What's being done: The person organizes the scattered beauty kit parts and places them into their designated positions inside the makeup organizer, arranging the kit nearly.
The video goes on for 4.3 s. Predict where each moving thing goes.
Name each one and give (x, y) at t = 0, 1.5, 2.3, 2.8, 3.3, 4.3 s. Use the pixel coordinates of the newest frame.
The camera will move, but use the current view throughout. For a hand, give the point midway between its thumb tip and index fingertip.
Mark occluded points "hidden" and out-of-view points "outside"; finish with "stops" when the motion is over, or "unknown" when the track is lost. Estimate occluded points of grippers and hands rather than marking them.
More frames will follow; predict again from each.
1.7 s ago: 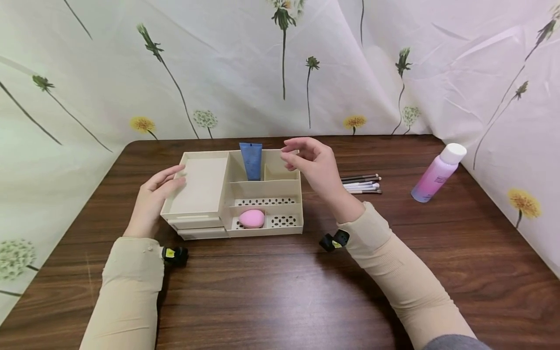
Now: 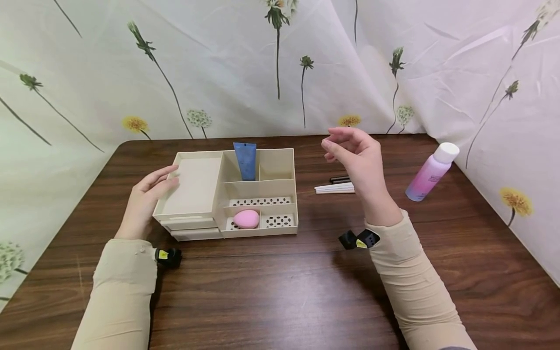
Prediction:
right hand: (315, 138) (391, 109) (434, 115) (432, 131) (424, 139) (415, 147)

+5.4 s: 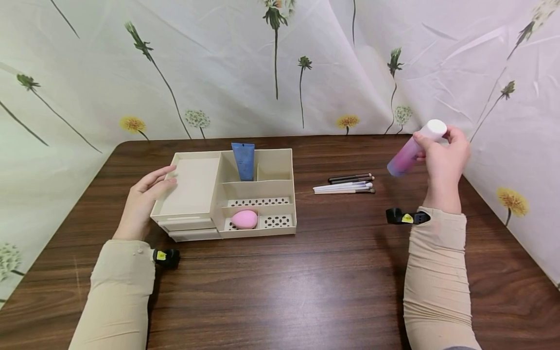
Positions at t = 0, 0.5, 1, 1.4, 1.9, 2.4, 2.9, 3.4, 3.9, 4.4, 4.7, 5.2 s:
pink spray bottle with white cap: (416, 149) (402, 142) (375, 137) (364, 137) (339, 139) (321, 146) (310, 148) (296, 156) (290, 158) (284, 155) (283, 157) (282, 162)
right hand: (411, 131) (396, 123) (369, 120) (357, 121) (330, 129) (312, 136) (304, 138) (287, 150) (281, 150) (269, 140) (267, 144) (265, 151)

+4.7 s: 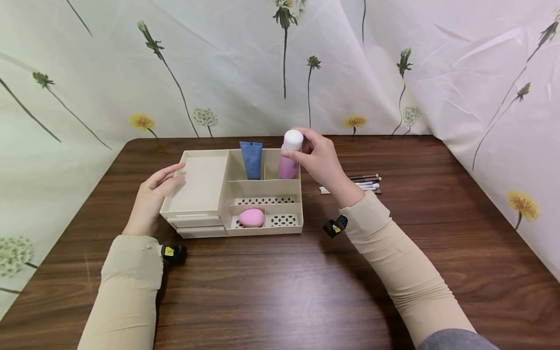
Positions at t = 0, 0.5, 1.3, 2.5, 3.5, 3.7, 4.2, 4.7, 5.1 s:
right hand: (275, 143) (273, 150) (282, 150) (339, 146) (343, 170) (343, 173) (342, 178) stops

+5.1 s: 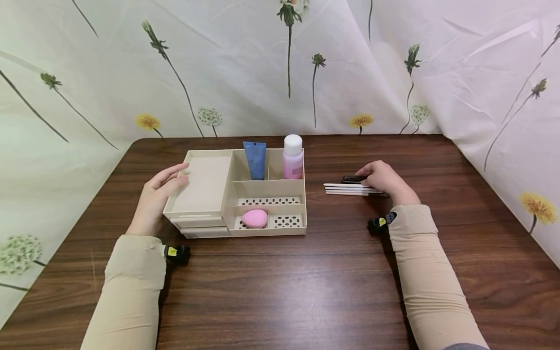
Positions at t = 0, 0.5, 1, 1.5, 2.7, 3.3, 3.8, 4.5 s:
dark makeup pencil: (360, 177) (360, 167) (358, 147) (338, 143) (226, 180) (212, 181) (211, 184) (214, 187)
right hand: (347, 179) (347, 169) (342, 147) (317, 141) (216, 181) (204, 183) (205, 187) (203, 182)

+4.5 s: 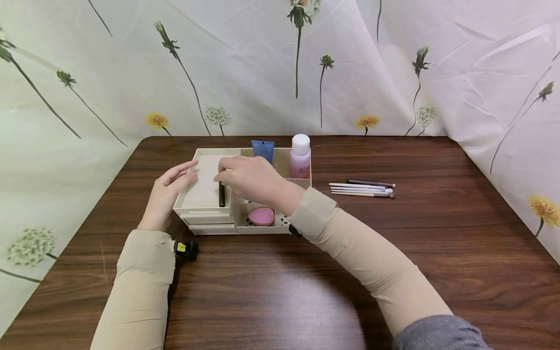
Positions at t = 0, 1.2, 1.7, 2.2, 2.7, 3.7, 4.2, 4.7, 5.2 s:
dark makeup pencil: (371, 183) (371, 183) (371, 183) (371, 183) (371, 183) (364, 182) (365, 180) (362, 163) (349, 148)
right hand: (212, 180) (254, 176) (290, 169) (316, 162) (343, 164) (353, 179) (351, 179) (347, 162) (332, 146)

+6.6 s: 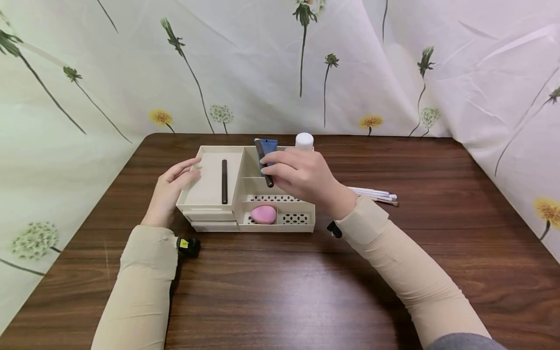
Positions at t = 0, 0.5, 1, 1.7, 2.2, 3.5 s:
dark makeup pencil: (264, 162) (242, 173) (232, 176) (229, 175) (233, 181) (234, 180)
right hand: (257, 169) (234, 176) (224, 179) (223, 176) (225, 176) (265, 162)

